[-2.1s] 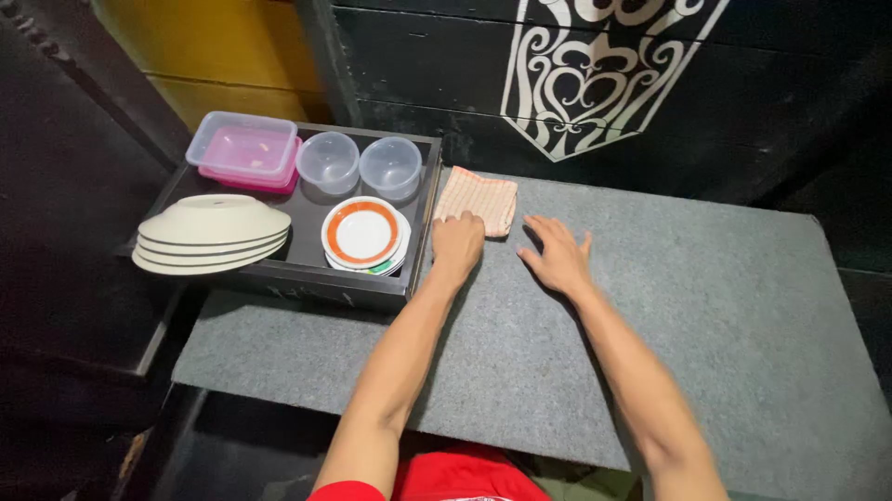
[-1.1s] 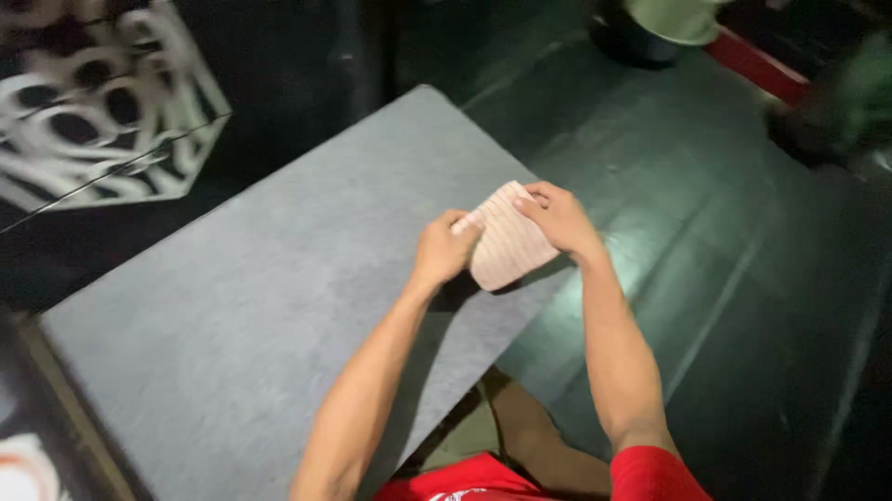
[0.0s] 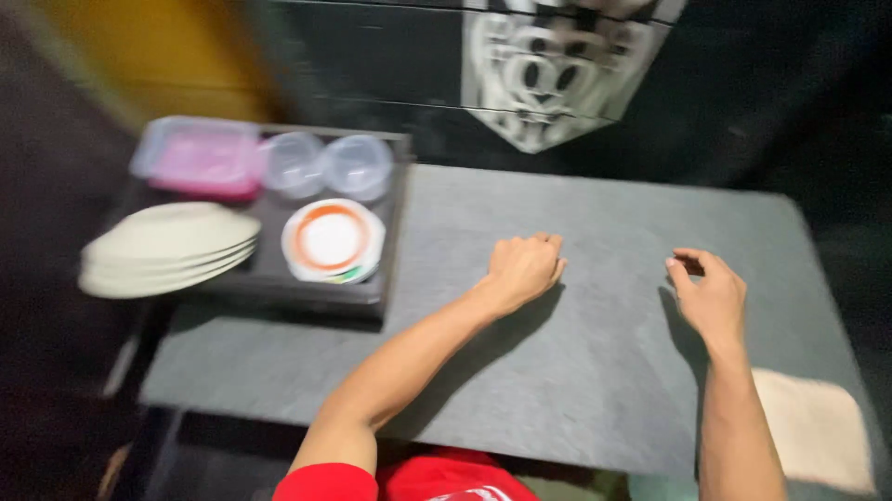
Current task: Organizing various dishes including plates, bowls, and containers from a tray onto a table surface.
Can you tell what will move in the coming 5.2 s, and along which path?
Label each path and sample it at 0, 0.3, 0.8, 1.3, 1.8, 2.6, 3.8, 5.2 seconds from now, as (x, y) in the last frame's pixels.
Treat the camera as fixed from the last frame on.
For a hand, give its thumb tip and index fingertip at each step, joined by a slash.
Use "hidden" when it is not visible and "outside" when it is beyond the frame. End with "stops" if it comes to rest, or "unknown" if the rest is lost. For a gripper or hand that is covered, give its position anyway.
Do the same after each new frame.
clear plastic bowl: (357, 167) (357, 167) (340, 148) (335, 124) (478, 203) (519, 279) (688, 308) (832, 349)
left hand: (560, 260)/(545, 251) (400, 199)/(396, 190) (320, 164)/(314, 165) (313, 141)/(306, 136) (459, 217)/(442, 186) (501, 289)/(489, 255) (662, 307)/(656, 271) (582, 222)/(578, 198)
right hand: (675, 265)/(680, 257) (479, 204)/(480, 193) (358, 153)/(367, 129) (359, 137)/(362, 117) (508, 207)/(514, 184) (544, 286)/(546, 266) (716, 315)/(723, 297) (670, 228)/(683, 207)

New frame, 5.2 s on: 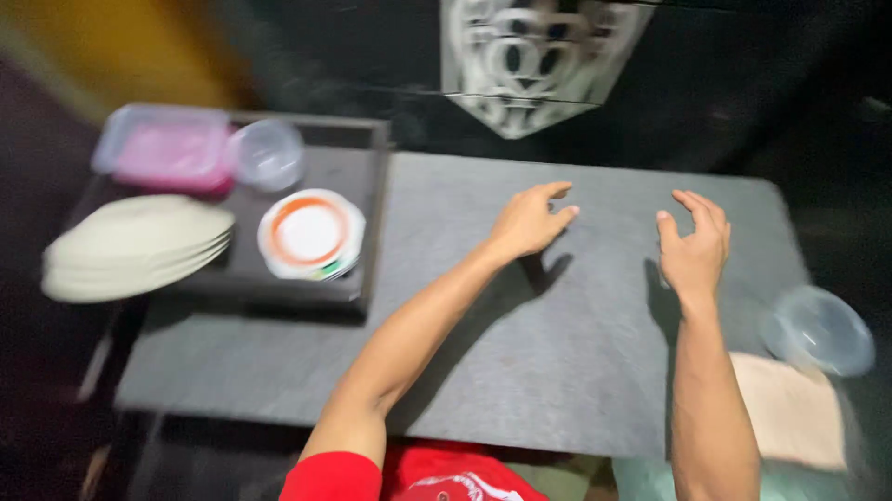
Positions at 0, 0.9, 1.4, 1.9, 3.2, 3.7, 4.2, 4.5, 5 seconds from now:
clear plastic bowl: (266, 154) (261, 135) (268, 119) (487, 159) (766, 243) stops
blue-rimmed cream plate: (139, 227) (139, 227) (139, 227) (139, 227) (139, 227) (139, 227) (139, 227) (139, 227) (145, 203)
left hand: (570, 212)/(567, 188) (242, 151)/(218, 142) (246, 145)/(219, 128) (458, 179)/(443, 148) (735, 300)/(733, 269) (623, 232)/(625, 214) (257, 181)/(253, 161) (98, 220)/(100, 203) (77, 231)/(93, 220)
right hand: (660, 216)/(673, 195) (264, 131)/(281, 114) (264, 127)/(281, 112) (512, 186)/(513, 164) (853, 312)/(867, 299) (771, 240)/(788, 223) (359, 161)/(353, 138) (213, 212)/(203, 190) (159, 222)/(143, 197)

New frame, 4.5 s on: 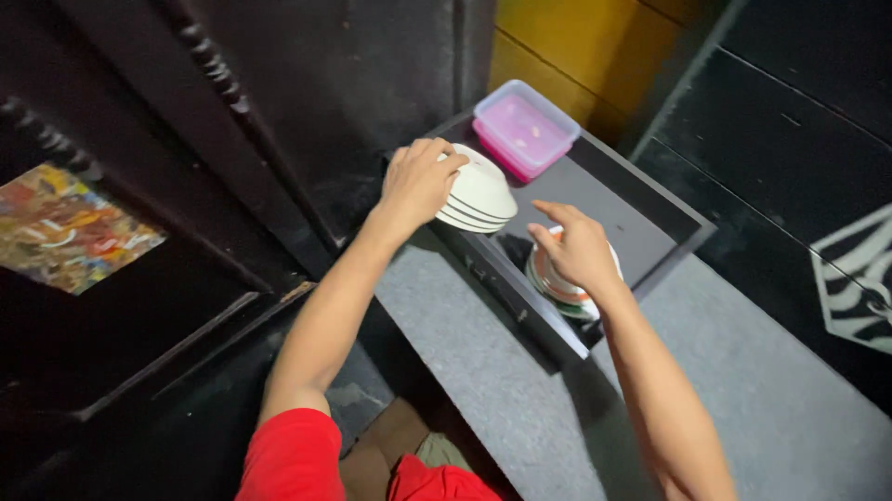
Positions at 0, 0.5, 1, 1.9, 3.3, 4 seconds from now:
blue-rimmed cream plate: (478, 181) (468, 172) (483, 152) (523, 136) (728, 303) (756, 310)
left hand: (454, 176)/(465, 165) (433, 172)/(444, 169) (465, 146)/(473, 146) (476, 106)/(493, 70) (686, 304)/(667, 276) (771, 337)/(754, 287)
right hand: (533, 227)/(535, 204) (488, 205)/(488, 177) (517, 196)/(506, 152) (565, 181)/(560, 131) (769, 338)/(779, 332) (857, 351)/(873, 345)

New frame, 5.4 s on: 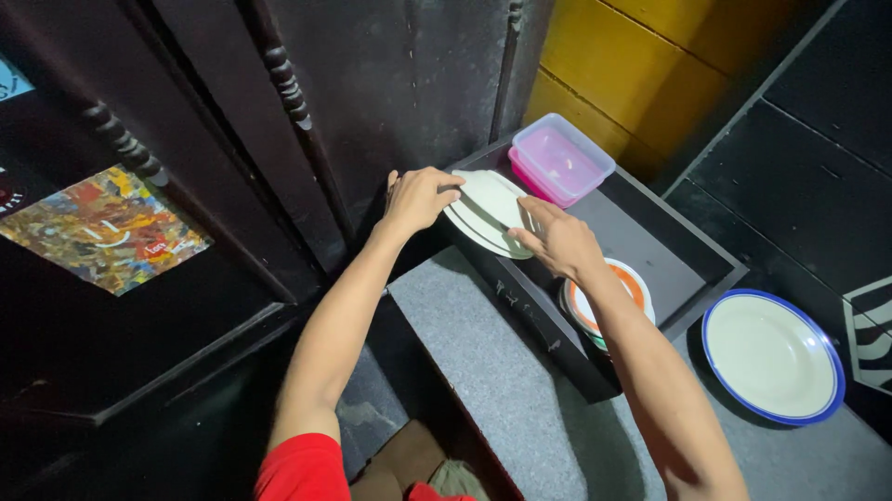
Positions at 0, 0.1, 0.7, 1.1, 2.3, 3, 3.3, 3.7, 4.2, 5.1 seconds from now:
blue-rimmed cream plate: (493, 199) (497, 193) (514, 178) (559, 181) (831, 414) (779, 358) (776, 358) (773, 357) (775, 359) (782, 361)
left hand: (455, 194)/(463, 182) (462, 188)/(469, 178) (488, 173)/(491, 157) (498, 174)/(492, 134) (757, 396)/(747, 366) (720, 369)/(703, 330) (719, 370)/(699, 330) (717, 369)/(696, 330) (721, 369)/(697, 330) (730, 371)/(708, 333)
right hand: (515, 231)/(521, 201) (520, 224)/(522, 196) (550, 221)/(537, 173) (602, 221)/(604, 174) (885, 458)/outside (825, 389)/(850, 385) stops

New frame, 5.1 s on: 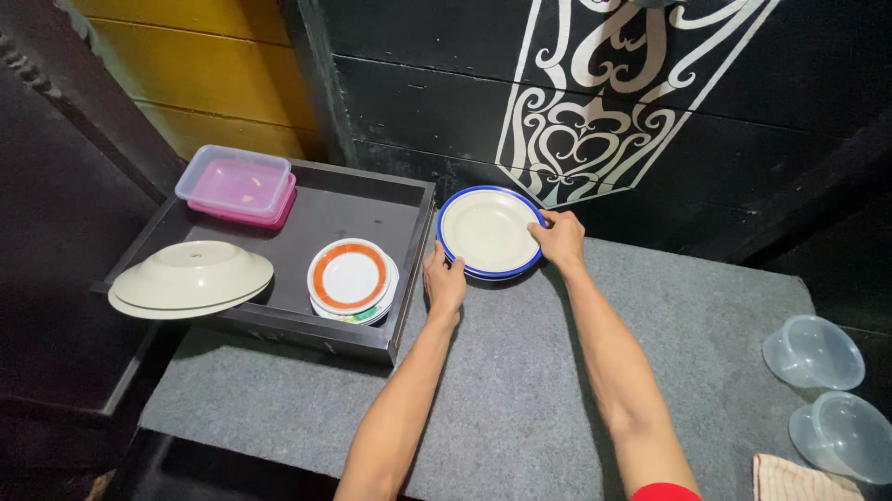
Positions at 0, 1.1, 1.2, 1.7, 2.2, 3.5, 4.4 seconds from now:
blue-rimmed cream plate: (491, 230) (494, 228) (494, 230) (511, 227) stops
brown-rimmed cream plate: (192, 276) (192, 276) (192, 276) (192, 276) (192, 276) (187, 237) (395, 227)
left hand: (461, 262)/(438, 243) (472, 257)/(442, 242) (474, 260)/(441, 243) (533, 270)/(523, 245) (301, 226)/(300, 199) (158, 246)/(168, 242) (291, 231)/(296, 208)
right hand: (528, 229)/(539, 214) (534, 229)/(545, 213) (534, 229)/(545, 214) (595, 241)/(592, 236) (385, 214)/(382, 196) (242, 255)/(194, 221) (445, 250)/(440, 208)

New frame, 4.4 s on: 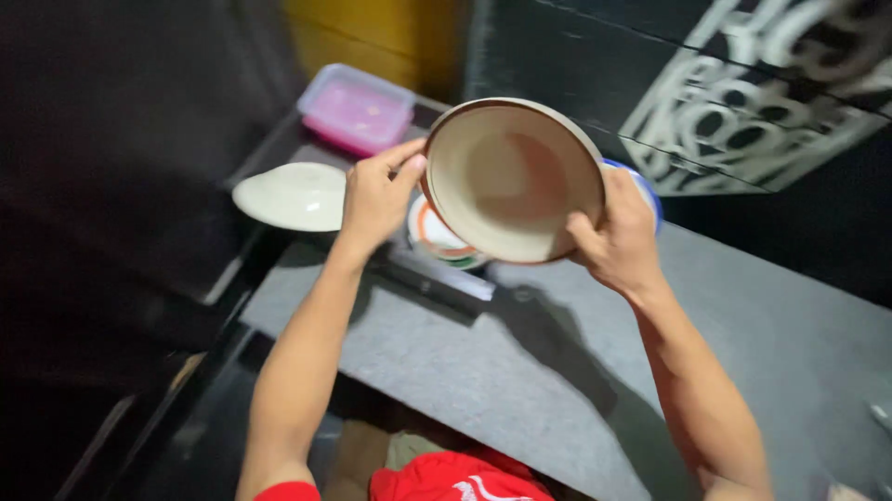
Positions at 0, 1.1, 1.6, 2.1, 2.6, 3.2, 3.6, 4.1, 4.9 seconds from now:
brown-rimmed cream plate: (513, 181) (721, 271) (721, 262) stops
brown-rimmed cream plate: (295, 196) (295, 196) (295, 196) (295, 196) (295, 196) (295, 196) (313, 182) (355, 144) (754, 285)
left hand: (418, 165)/(426, 143) (682, 295)/(683, 293) (681, 284)/(684, 285) (683, 283)/(689, 281) (688, 252)/(702, 241) (272, 198)/(290, 173) (276, 183)/(288, 173) (274, 144)/(281, 116) (695, 245)/(695, 229)
right hand: (570, 213)/(578, 168) (776, 290)/(790, 280) (766, 283)/(784, 271) (773, 282)/(787, 277) (824, 271)/(844, 256) (382, 209)/(374, 169) (340, 220)/(336, 171) (422, 163)/(396, 128) (822, 313)/(845, 295)

